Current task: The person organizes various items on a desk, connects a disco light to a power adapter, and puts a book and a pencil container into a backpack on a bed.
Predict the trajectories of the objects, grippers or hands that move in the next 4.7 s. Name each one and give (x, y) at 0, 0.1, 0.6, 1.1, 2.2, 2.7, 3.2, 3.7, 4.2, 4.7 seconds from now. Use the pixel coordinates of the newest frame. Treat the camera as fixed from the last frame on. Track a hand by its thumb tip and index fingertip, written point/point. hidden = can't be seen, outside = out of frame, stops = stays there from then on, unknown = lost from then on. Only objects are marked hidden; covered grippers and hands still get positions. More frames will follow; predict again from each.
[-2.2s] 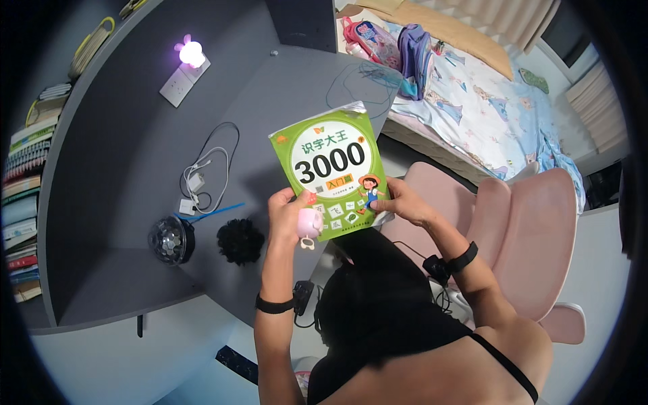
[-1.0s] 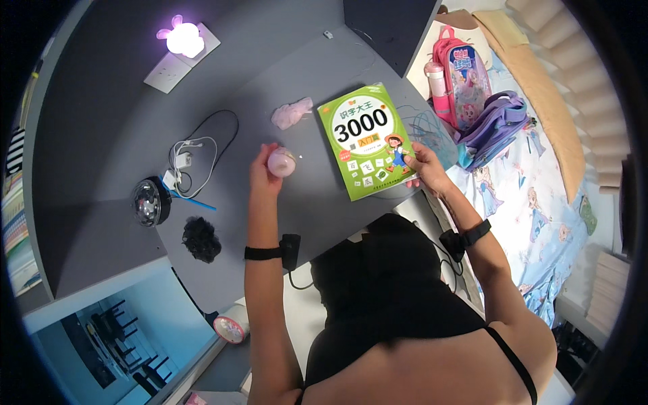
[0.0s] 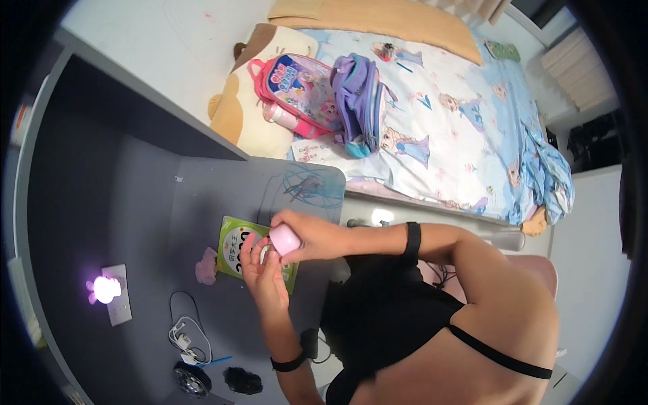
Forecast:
pink domed lid: (285, 239) (291, 232) (293, 245) (302, 237) (366, 168) (372, 164) (397, 129) (399, 116) stops
blue marker: (403, 66) (403, 66) (403, 66) (403, 66) (403, 66) (403, 66) (403, 67) (399, 64) (397, 47) hidden
purple backpack: (356, 103) (356, 103) (356, 103) (356, 103) (337, 121) (337, 131) (355, 96) stops
left hand: (272, 252)/(254, 234) (274, 253)/(259, 237) (305, 263)/(276, 235) (314, 247)/(293, 222) (376, 172)/(358, 164) (382, 168)/(365, 160) (406, 131)/(390, 128) (408, 116)/(393, 116) stops
right hand: (287, 260)/(274, 225) (290, 252)/(281, 218) (292, 248)/(289, 228) (338, 215)/(332, 199) (362, 196)/(360, 192) (364, 202)/(365, 203) (404, 79)/(408, 73) (400, 76)/(404, 75) (403, 57)/(403, 55) (385, 52)/(390, 45)

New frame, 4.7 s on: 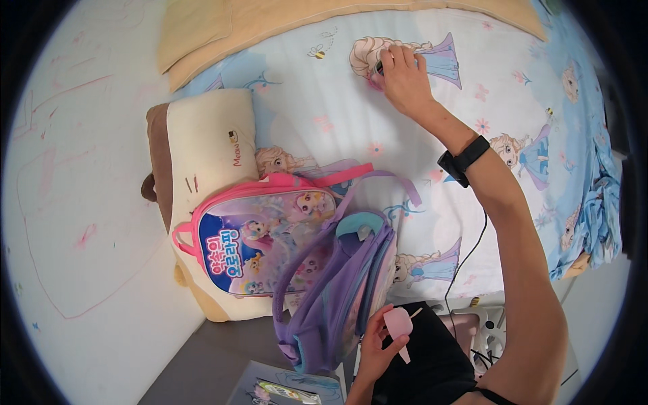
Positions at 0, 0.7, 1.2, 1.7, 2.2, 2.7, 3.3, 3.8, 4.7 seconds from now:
pink domed lid: (398, 323) (396, 329) outside outside outside outside outside outside outside
clear marker container with pink base: (379, 74) (385, 70) (440, 295) outside outside outside outside outside outside
left hand: (409, 335)/(390, 306) (409, 341)/(391, 311) outside/(379, 380) outside outside outside outside outside outside
right hand: (381, 77)/(387, 55) (377, 80)/(386, 49) (429, 312)/(466, 270) outside outside outside outside outside outside

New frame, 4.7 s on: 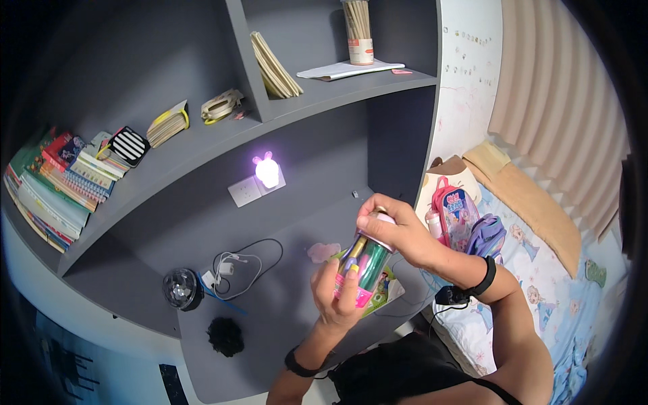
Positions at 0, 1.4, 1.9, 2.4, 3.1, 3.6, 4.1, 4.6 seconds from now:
green 3000 workbook: (379, 283) (379, 283) (379, 283) (379, 283) (370, 279) (336, 267) (265, 291) (179, 312)
pink domed lid: (381, 225) (357, 18) hidden hidden hidden (277, 39) (277, 39) hidden
clear marker container with pink base: (362, 266) (349, 67) hidden hidden hidden (286, 60) (286, 60) hidden
left hand: (374, 275)/(346, 269) (343, 266)/(340, 247) (300, 300)/(302, 294) (319, 320)/(319, 314) (352, 299)/(347, 296) (340, 309)/(336, 299) (308, 340)/(285, 325) (210, 355)/(195, 343)
right hand: (362, 228)/(360, 223) (343, 73)/(349, 63) (287, 64)/(298, 65) (391, 175)/(391, 175) (398, 291)/(390, 279) (394, 293)/(378, 265) (353, 290)/(329, 260) (267, 321)/(231, 296)

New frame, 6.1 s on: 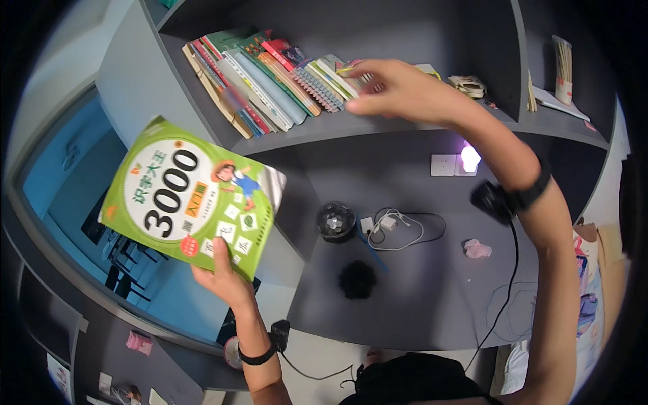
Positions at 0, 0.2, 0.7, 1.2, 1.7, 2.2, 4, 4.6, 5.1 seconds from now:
green 3000 workbook: (192, 197) (178, 160) (189, 97) (271, 27) (292, 51) (276, 65) hidden hidden hidden
pink scrunchie: (477, 248) (477, 248) (477, 248) (477, 248) (477, 248) (477, 248) (477, 248) (480, 247) (401, 273)
bunch of books and spiral notebooks: (302, 79) (311, 69) (323, 63) (341, 55) (341, 57) (341, 63) hidden (321, 85) hidden
left hand: (218, 238)/(203, 228) (198, 200)/(187, 188) (217, 136)/(206, 124) (283, 70)/(262, 46) (307, 77)/(315, 57) (321, 102)/(319, 100) (291, 234)/(296, 210) (360, 303)/(368, 290) (365, 282)/(350, 267)
right hand: (352, 112)/(357, 77) (289, 88)/(312, 58) (321, 65)/(333, 38) (333, 53)/(347, 43) (336, 55)/(345, 44) (341, 57)/(350, 45) (486, 215)/(496, 181) (473, 261)/(477, 258) (397, 282)/(397, 278)

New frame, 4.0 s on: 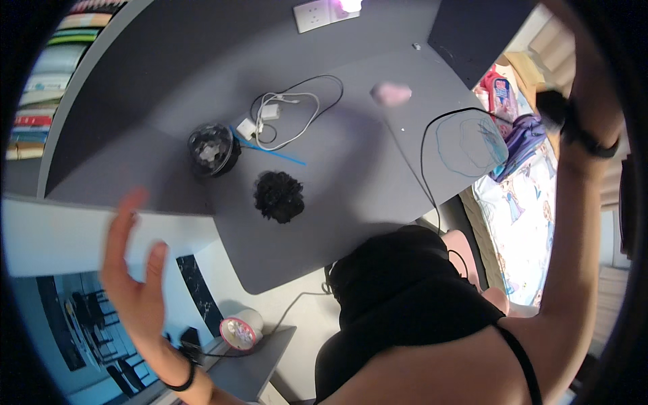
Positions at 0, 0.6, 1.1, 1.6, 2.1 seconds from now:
pink scrunchie: (391, 94) (382, 92) (316, 164) (247, 213) (251, 207)
black scrunchie: (278, 196) (278, 196) (264, 198) (226, 210) (239, 189)
left hand: (158, 248)/(137, 210) (304, 235)/(299, 213) (283, 199)/(255, 195) (245, 215)/(224, 209) (246, 200)/(212, 186)
right hand: (485, 48)/outside (383, 110)/(384, 105) (319, 178)/(315, 172) (263, 248)/(256, 241) (430, 180)/(428, 174)

